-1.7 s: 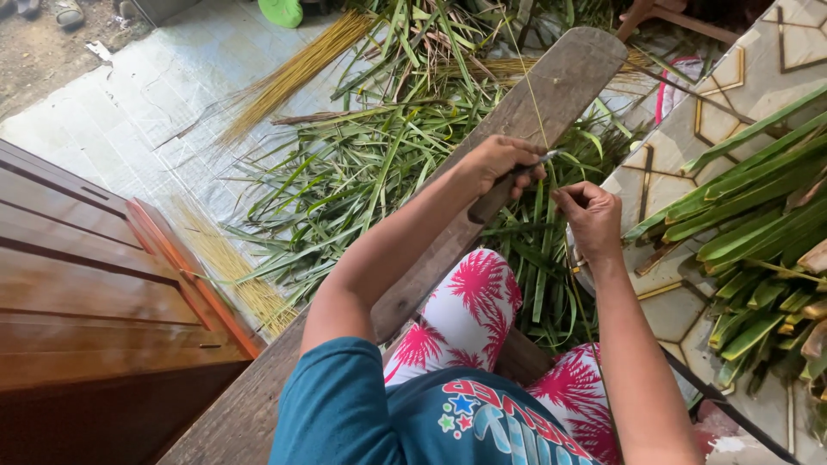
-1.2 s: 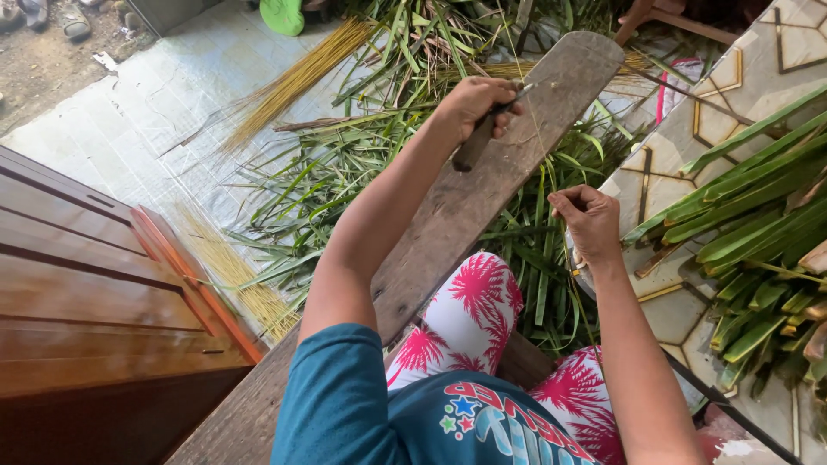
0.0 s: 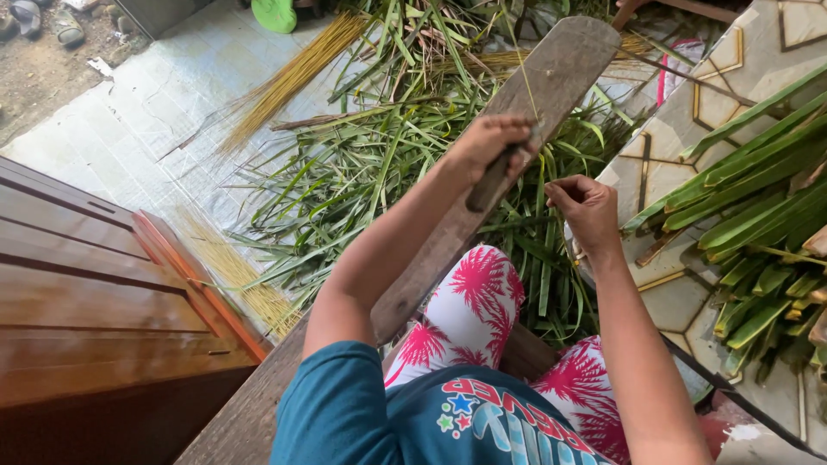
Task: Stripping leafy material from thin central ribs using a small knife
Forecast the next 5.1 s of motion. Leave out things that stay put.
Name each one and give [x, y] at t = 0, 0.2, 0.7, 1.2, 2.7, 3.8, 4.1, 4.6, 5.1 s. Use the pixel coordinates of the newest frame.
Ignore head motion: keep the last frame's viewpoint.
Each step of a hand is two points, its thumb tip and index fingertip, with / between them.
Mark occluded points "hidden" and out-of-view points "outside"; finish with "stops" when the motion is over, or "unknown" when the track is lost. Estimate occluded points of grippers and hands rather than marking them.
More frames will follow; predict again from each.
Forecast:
small knife with dark handle: [501, 167] [491, 130] [511, 206] [507, 193] [517, 197] [462, 87] [498, 182] [499, 191] [502, 183]
thin yellow-green leaf rib: [541, 149] [540, 155] [547, 166] [549, 167] [554, 171] [544, 168] [553, 170] stops
left hand: [523, 133]/[529, 123] [509, 100]/[516, 89] [537, 184]/[545, 174] [534, 166]/[543, 159] [542, 179]/[552, 170] [480, 55]/[489, 49] [526, 155]/[534, 149] [526, 164]/[536, 152] [521, 152]/[528, 139]

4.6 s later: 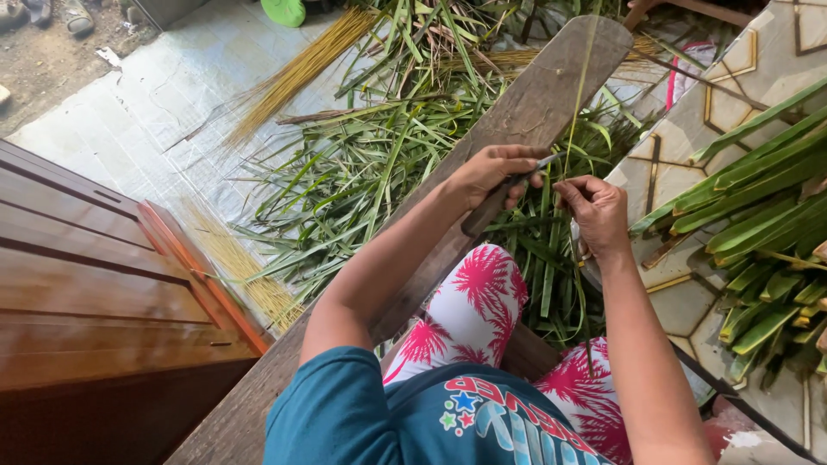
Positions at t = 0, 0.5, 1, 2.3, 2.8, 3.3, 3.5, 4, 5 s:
small knife with dark handle: [505, 189] [509, 181] [518, 191] [514, 190] [514, 186] [524, 185] [504, 165] [519, 199] [501, 177]
thin yellow-green leaf rib: [566, 168] [565, 167] [558, 167] [569, 155] [566, 160] [550, 153] [534, 151] [552, 153] [539, 143]
left hand: [534, 162]/[544, 150] [529, 149]/[537, 137] [544, 170]/[555, 163] [540, 161]/[548, 154] [537, 153]/[543, 143] [544, 160]/[550, 156] [521, 136]/[527, 131] [546, 179]/[555, 171] [527, 149]/[535, 143]

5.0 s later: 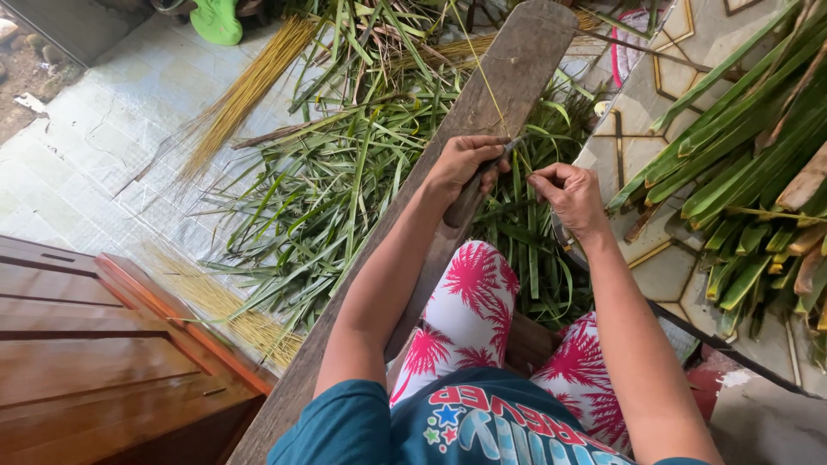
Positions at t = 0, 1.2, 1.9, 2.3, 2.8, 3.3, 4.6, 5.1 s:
small knife with dark handle: [478, 178] [481, 183] [446, 165] [487, 197] [451, 153] [484, 191] [498, 201] [487, 193]
thin yellow-green leaf rib: [510, 139] [515, 145] [515, 139] [518, 141] [514, 167] [511, 143] [519, 145] [509, 144]
left hand: [499, 147]/[506, 139] [504, 156]/[510, 148] [460, 133]/[465, 119] [513, 171]/[522, 158] [455, 123]/[459, 107] [505, 162]/[514, 150] [516, 174]/[522, 163] [507, 168]/[516, 158]

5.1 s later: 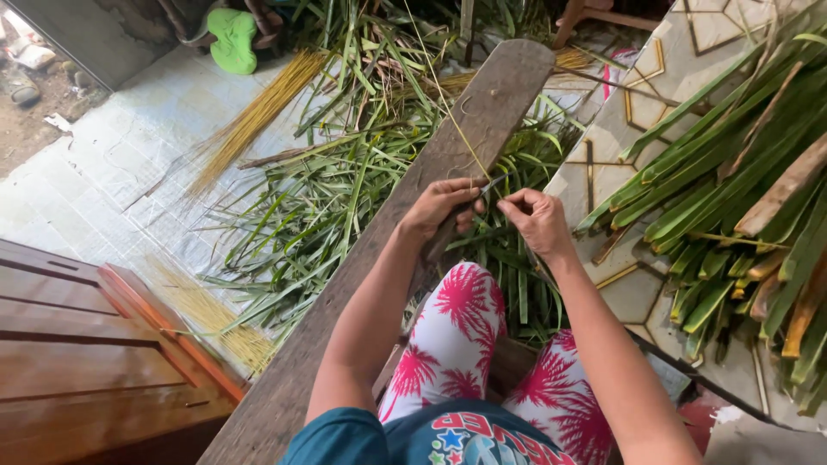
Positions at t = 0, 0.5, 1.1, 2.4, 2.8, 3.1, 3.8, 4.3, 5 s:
small knife with dark handle: [460, 213] [448, 208] [456, 207] [474, 211] [457, 204] [450, 195] [422, 190] [461, 212] [418, 171]
left hand: [478, 190]/[487, 180] [470, 185]/[484, 173] [476, 185]/[485, 176] [493, 193]/[501, 184] [478, 179]/[483, 175] [469, 171]/[474, 166] [434, 163]/[442, 150] [481, 191]/[491, 182] [421, 146]/[424, 133]

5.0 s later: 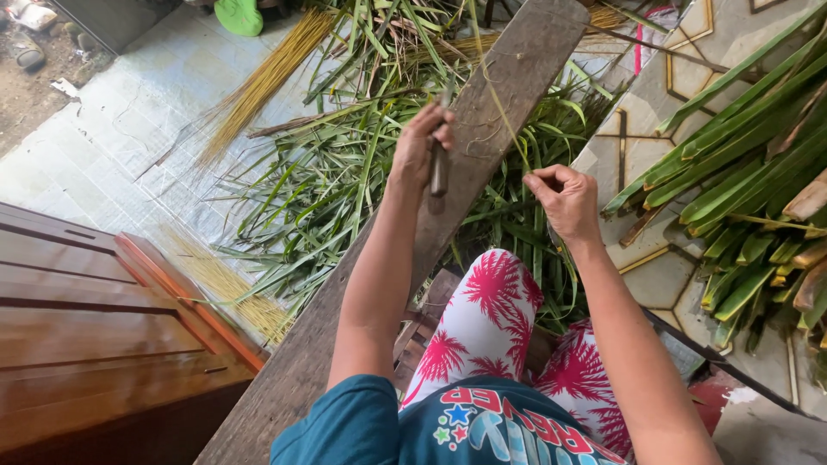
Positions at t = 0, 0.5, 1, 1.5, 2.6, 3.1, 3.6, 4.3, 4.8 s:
small knife with dark handle: [439, 141] [489, 187] [444, 151] [488, 186] [463, 155] [454, 108] [364, 37] [362, 60] [364, 85]
thin yellow-green leaf rib: [516, 141] [521, 141] [504, 147] [523, 140] [545, 139] [524, 133] [552, 118] stops
left hand: [443, 113]/[447, 98] [514, 167]/[525, 158] [452, 121]/[457, 106] [510, 165]/[521, 153] [470, 132]/[475, 118] [492, 74]/[494, 49] [398, 22]/[394, 30] [398, 95]/[390, 63] [404, 104]/[411, 81]
right hand: [527, 177]/[530, 173] [529, 175]/[535, 169] [521, 181]/[526, 176] [532, 170]/[531, 172] [544, 160]/[538, 162] [534, 169]/[533, 178] [552, 156]/[546, 161] stops

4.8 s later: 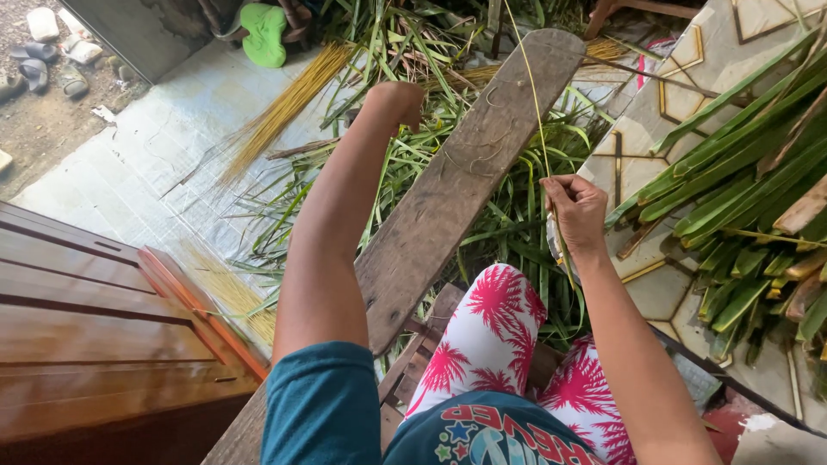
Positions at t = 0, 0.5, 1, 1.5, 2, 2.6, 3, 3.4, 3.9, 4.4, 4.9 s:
small knife with dark handle: [375, 114] [376, 116] [379, 137] [393, 189] [396, 170] [461, 111] [426, 106] [398, 137] [394, 169] [385, 203] [395, 201]
left hand: [411, 131]/[418, 110] [400, 121]/[404, 116] [415, 140]/[416, 137] [411, 195]/[428, 165] [435, 164]/[474, 161] [490, 117]/[529, 96] [465, 88]/[470, 79] [418, 136]/[423, 100] [424, 162]/[426, 160] [419, 185]/[427, 168] [436, 176]/[444, 185]

